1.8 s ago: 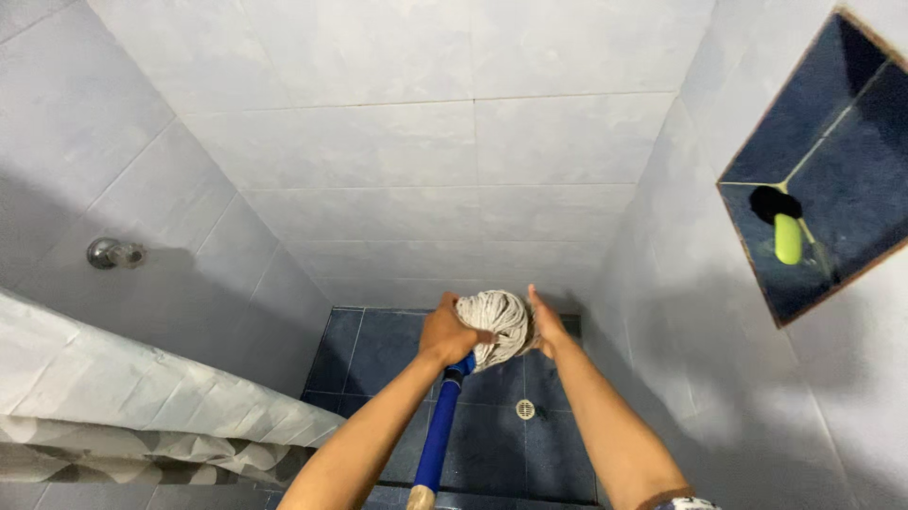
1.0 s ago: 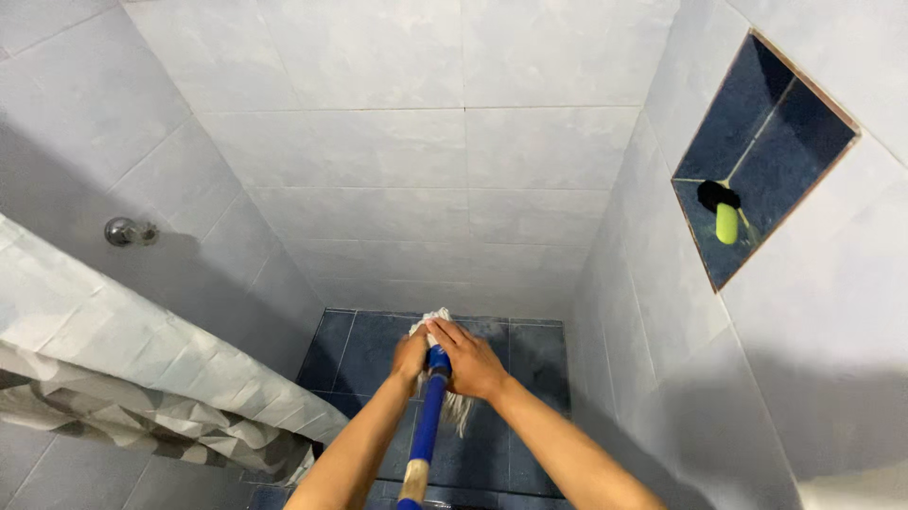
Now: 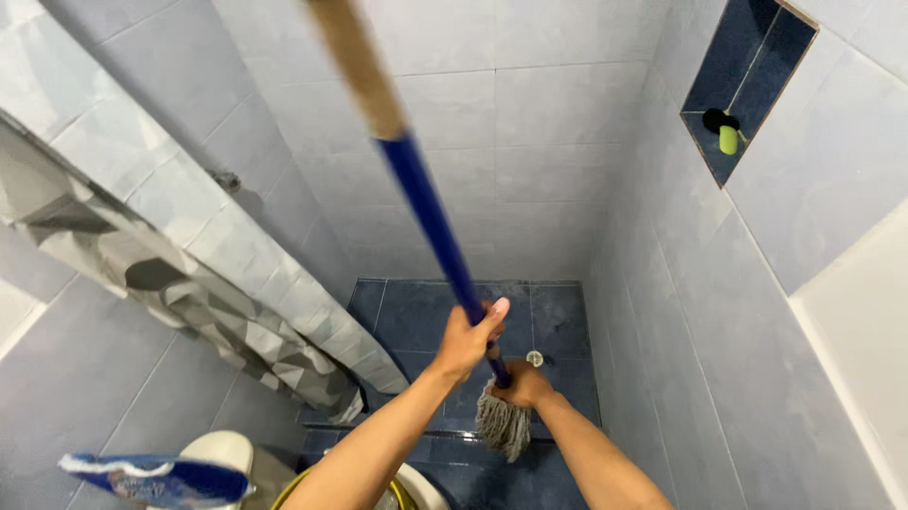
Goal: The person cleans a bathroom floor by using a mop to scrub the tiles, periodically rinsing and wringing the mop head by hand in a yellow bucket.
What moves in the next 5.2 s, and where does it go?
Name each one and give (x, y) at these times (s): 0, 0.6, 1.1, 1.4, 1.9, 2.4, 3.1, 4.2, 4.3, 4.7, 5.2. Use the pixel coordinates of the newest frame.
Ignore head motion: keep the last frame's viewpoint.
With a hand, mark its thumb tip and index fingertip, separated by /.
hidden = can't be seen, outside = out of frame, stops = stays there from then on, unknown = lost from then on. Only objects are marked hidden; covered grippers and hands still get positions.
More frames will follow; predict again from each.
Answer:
string mop with blue handle: (447, 255) (512, 360) outside outside outside outside outside outside outside outside outside
left hand: (503, 306)/(488, 332) (563, 383)/(540, 420) (651, 506)/outside outside outside outside outside outside outside unknown
right hand: (488, 391)/(503, 381) (505, 433)/(514, 425) (530, 491)/(520, 476) (583, 492)/(584, 492) outside outside outside outside outside outside outside

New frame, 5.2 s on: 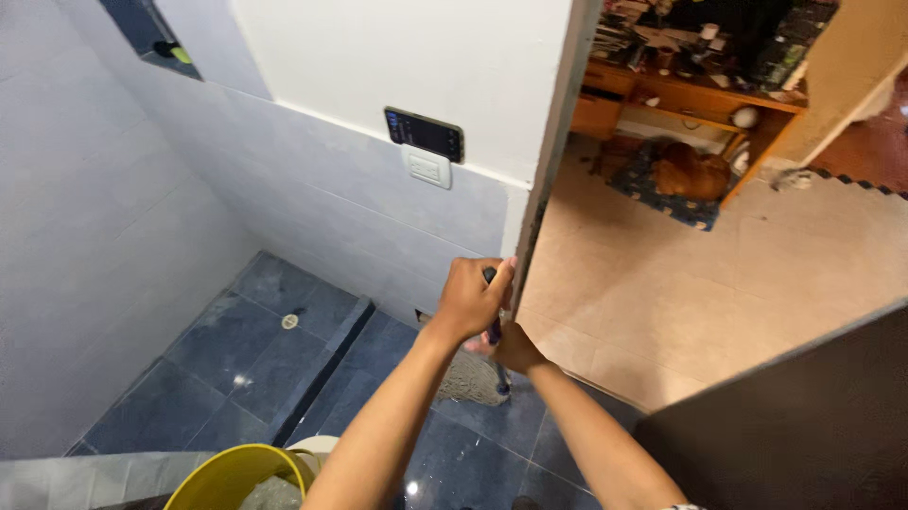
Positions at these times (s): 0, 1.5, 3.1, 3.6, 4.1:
string mop with blue handle: (495, 331) (519, 320) (403, 233) (422, 234) (416, 227)
left hand: (514, 258)/(507, 293) (545, 217)/(525, 259) (420, 168)/(402, 201) (430, 179)/(421, 209) (441, 176)/(440, 200)
right hand: (466, 349)/(484, 346) (493, 336)/(506, 346) (423, 199)/(402, 217) (432, 207)/(426, 218) (428, 201)/(430, 202)

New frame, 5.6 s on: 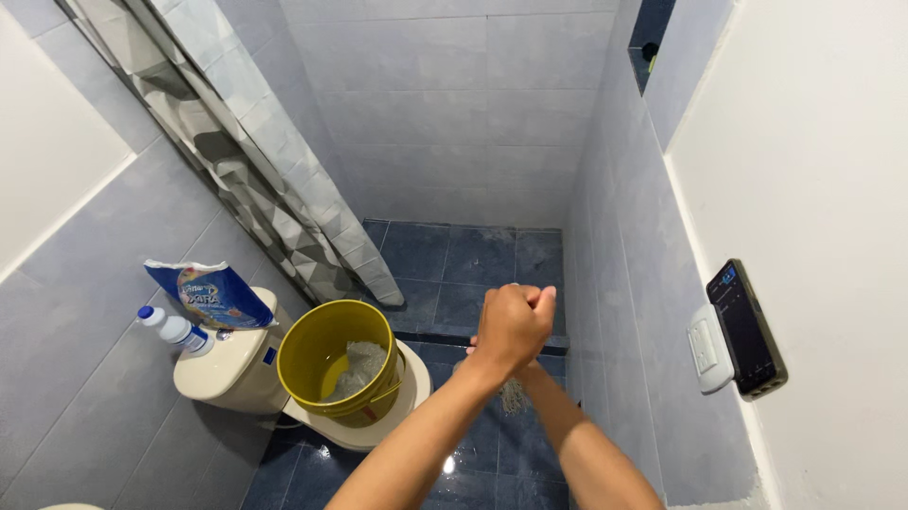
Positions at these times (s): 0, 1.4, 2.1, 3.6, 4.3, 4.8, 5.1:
string mop with blue handle: (514, 357) (502, 399) (479, 451) outside outside outside outside
left hand: (551, 295)/(538, 333) (560, 337)/(525, 368) (528, 368)/(508, 407) outside outside outside outside
right hand: (497, 312)/(481, 313) (474, 391)/(478, 391) (440, 429)/(442, 420) outside outside outside/(382, 492) outside/(396, 491)

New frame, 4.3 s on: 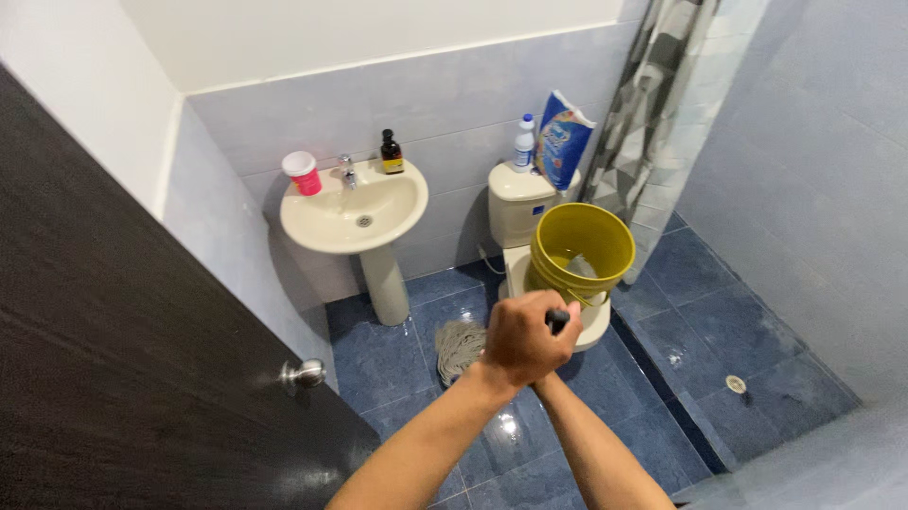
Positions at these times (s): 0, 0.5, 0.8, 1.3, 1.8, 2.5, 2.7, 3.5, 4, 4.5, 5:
string mop with blue handle: (508, 340) (530, 349) (545, 363) (599, 376) (551, 381) (453, 369) (423, 378) (429, 426) (492, 420) (595, 389) (652, 407)
left hand: (576, 306)/(560, 320) (592, 304)/(579, 315) (609, 323)/(593, 336) (619, 309)/(602, 309) (604, 313)/(567, 352) (535, 366)/(503, 386) (510, 374)/(487, 390) (471, 333)/(458, 365) (548, 344)/(540, 356) (700, 301)/(673, 344) (778, 354)/(731, 375)
right hand: (484, 350)/(498, 326) (530, 342)/(535, 317) (539, 353)/(542, 326) (571, 374)/(581, 374) (521, 375)/(530, 397) (444, 349)/(433, 328) (435, 360)/(424, 345) (412, 392)/(410, 373) (468, 408)/(475, 403) (554, 379)/(561, 381) (613, 392)/(622, 404)

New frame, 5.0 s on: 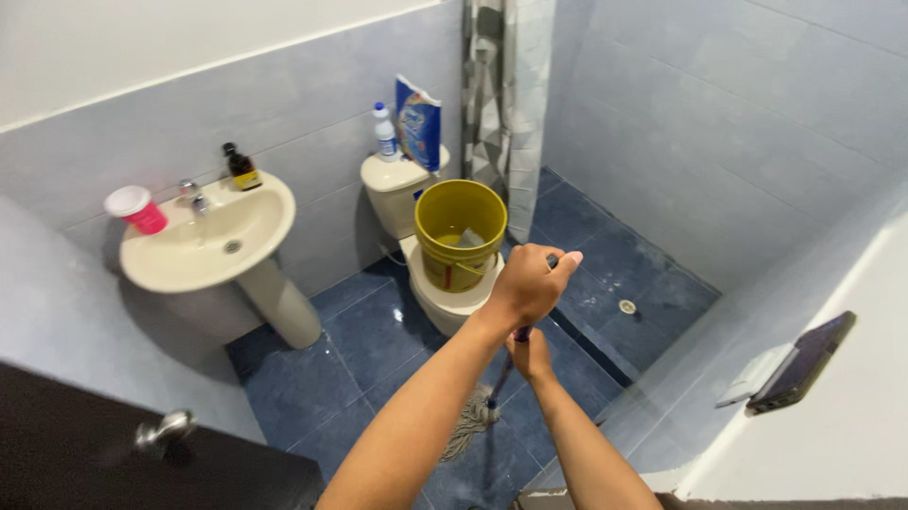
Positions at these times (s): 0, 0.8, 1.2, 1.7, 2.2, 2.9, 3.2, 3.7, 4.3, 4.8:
string mop with blue handle: (521, 334) (539, 316) (562, 301) (614, 320) (638, 293) (612, 281) (607, 254) (606, 290) (623, 288) (629, 280)
left hand: (576, 253)/(550, 283) (608, 247)/(563, 269) (619, 212)/(599, 247) (687, 285)/(658, 300) (727, 252)/(684, 266) (668, 261)/(634, 261) (712, 184)/(660, 198) (689, 254)/(651, 252) (679, 261)/(657, 264) (694, 253)/(664, 248)
right hand: (502, 333)/(513, 342) (540, 299)/(554, 301) (579, 277)/(592, 269) (625, 299)/(640, 292) (679, 293)/(663, 281) (654, 273)/(638, 258) (603, 261)/(609, 262) (606, 299)/(601, 304) (638, 286)/(647, 281) (627, 282)/(639, 279)

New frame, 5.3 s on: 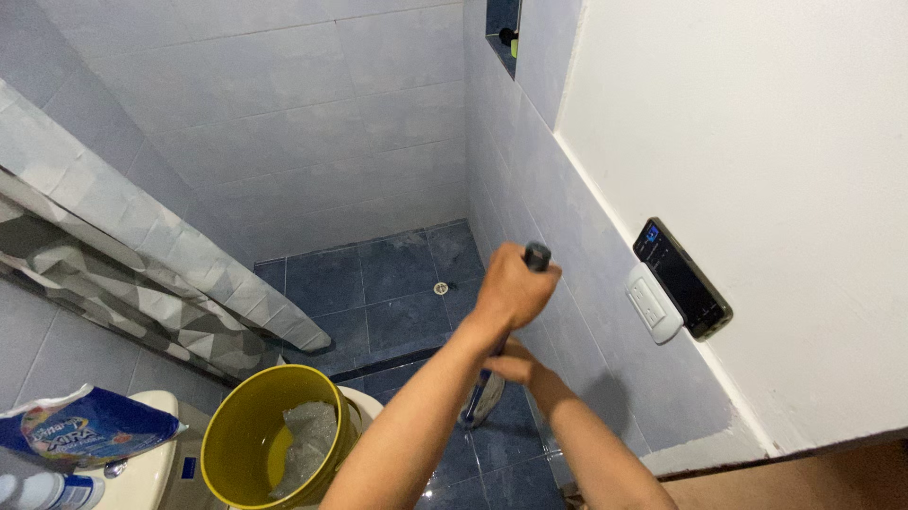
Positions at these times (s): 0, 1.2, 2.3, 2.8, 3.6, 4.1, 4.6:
string mop with blue handle: (495, 351) (450, 312) (393, 220) (353, 212) (371, 215) (378, 215) (374, 207)
left hand: (549, 267)/(535, 289) (437, 275)/(437, 278) (428, 256)/(424, 270) (388, 185)/(381, 203) (389, 205)/(387, 210) (389, 184)/(390, 189) (370, 153)/(378, 182)
right hand: (470, 359)/(475, 333) (450, 354)/(450, 353) (415, 225)/(405, 211) (400, 237)/(400, 253) (362, 191)/(366, 207) (395, 162)/(384, 193) (375, 159)/(371, 176)

